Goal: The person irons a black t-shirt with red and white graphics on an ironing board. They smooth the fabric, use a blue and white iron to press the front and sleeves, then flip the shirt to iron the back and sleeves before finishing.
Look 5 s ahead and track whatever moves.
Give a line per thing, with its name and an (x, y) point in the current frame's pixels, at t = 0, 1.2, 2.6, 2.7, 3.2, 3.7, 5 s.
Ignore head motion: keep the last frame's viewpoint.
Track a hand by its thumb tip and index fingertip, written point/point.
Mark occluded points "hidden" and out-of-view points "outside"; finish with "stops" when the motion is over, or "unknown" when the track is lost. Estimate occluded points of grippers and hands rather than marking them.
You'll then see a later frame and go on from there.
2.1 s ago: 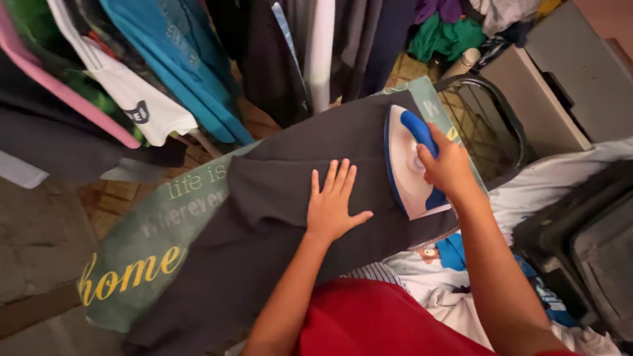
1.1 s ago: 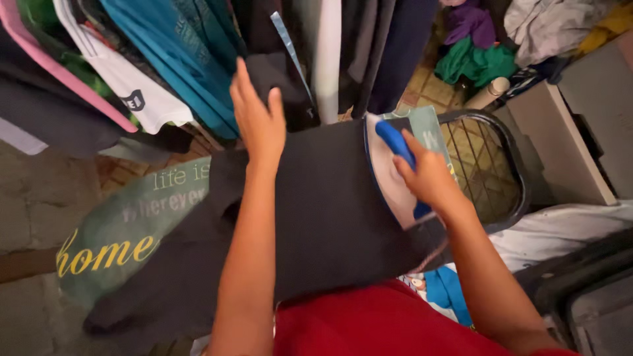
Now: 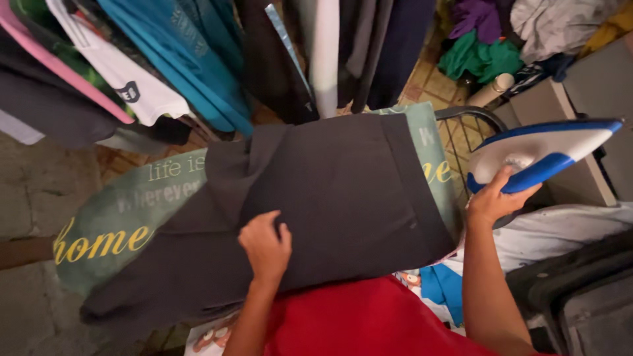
blue and white iron: (534, 156) (513, 166) (513, 166) (513, 166) (513, 166) (513, 166) (334, 167)
black shirt with red trim: (287, 213) (260, 201) (255, 200) (256, 200) (258, 197) (261, 201) (205, 214)
left hand: (284, 226)/(275, 209) (124, 106)/(125, 111) (143, 181)/(137, 178) (148, 177)/(143, 176) (170, 175)/(177, 172) (164, 182)/(172, 179) (181, 222)/(165, 201)
right hand: (506, 170)/(532, 172) (432, 163)/(441, 157) (421, 160)/(438, 172) (418, 170)/(438, 180) (420, 149)/(420, 153) (429, 148)/(433, 148) (355, 166)/(359, 132)

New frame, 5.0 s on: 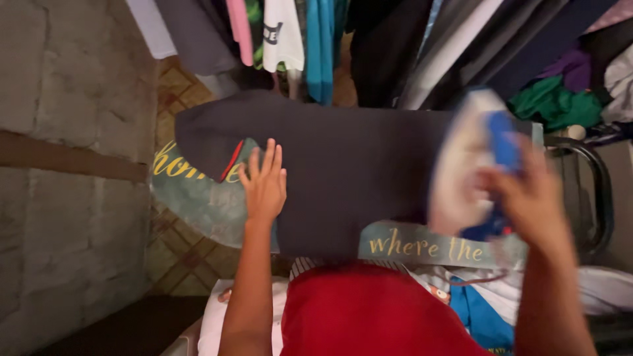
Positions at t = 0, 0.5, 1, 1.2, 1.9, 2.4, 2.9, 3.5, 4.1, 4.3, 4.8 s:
blue and white iron: (475, 166) (323, 144) (310, 193) (305, 160) (378, 189) (387, 162) (408, 162) (450, 197) (447, 176) (459, 201) (477, 153)
left hand: (284, 170)/(277, 146) (280, 171)/(272, 146) (278, 168)/(270, 144) (278, 167)/(270, 143) (277, 168)/(270, 144) (278, 170)/(273, 145) (278, 171)/(272, 147) (278, 173)/(272, 147) (366, 165)/(360, 134) (408, 179)/(408, 147) (408, 179)/(410, 147)
right hand: (501, 171)/(513, 140) (318, 117)/(320, 94) (308, 176)/(304, 148) (299, 137)/(297, 113) (379, 176)/(379, 148) (388, 141)/(390, 116) (410, 133)/(414, 111) (460, 178)/(464, 157) (457, 156)/(463, 134) (470, 188)/(475, 166) (491, 127)/(497, 108)

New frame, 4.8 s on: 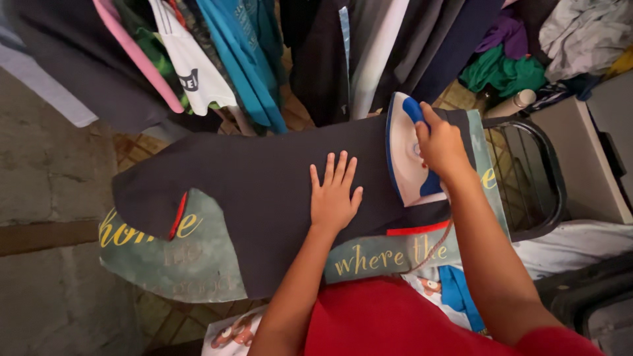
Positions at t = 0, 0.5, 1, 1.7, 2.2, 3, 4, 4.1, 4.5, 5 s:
blue and white iron: (413, 151) (441, 179) (453, 172) (592, 188) (609, 154) (583, 174) (545, 174) stops
left hand: (360, 189)/(352, 158) (359, 189)/(352, 157) (360, 188)/(352, 157) (357, 189)/(351, 159) (353, 190)/(348, 160) (339, 200)/(343, 181) (306, 202)/(303, 180) (308, 192)/(302, 167) (300, 178)/(288, 149) (297, 178)/(286, 149)
right hand: (419, 124)/(421, 103) (450, 158)/(455, 139) (465, 150)/(469, 133) (576, 188)/(587, 196) (576, 160)/(582, 166) (526, 185)/(567, 190) (424, 175)/(433, 144) (394, 170)/(401, 137) (352, 165)/(358, 127) (348, 173)/(362, 123)

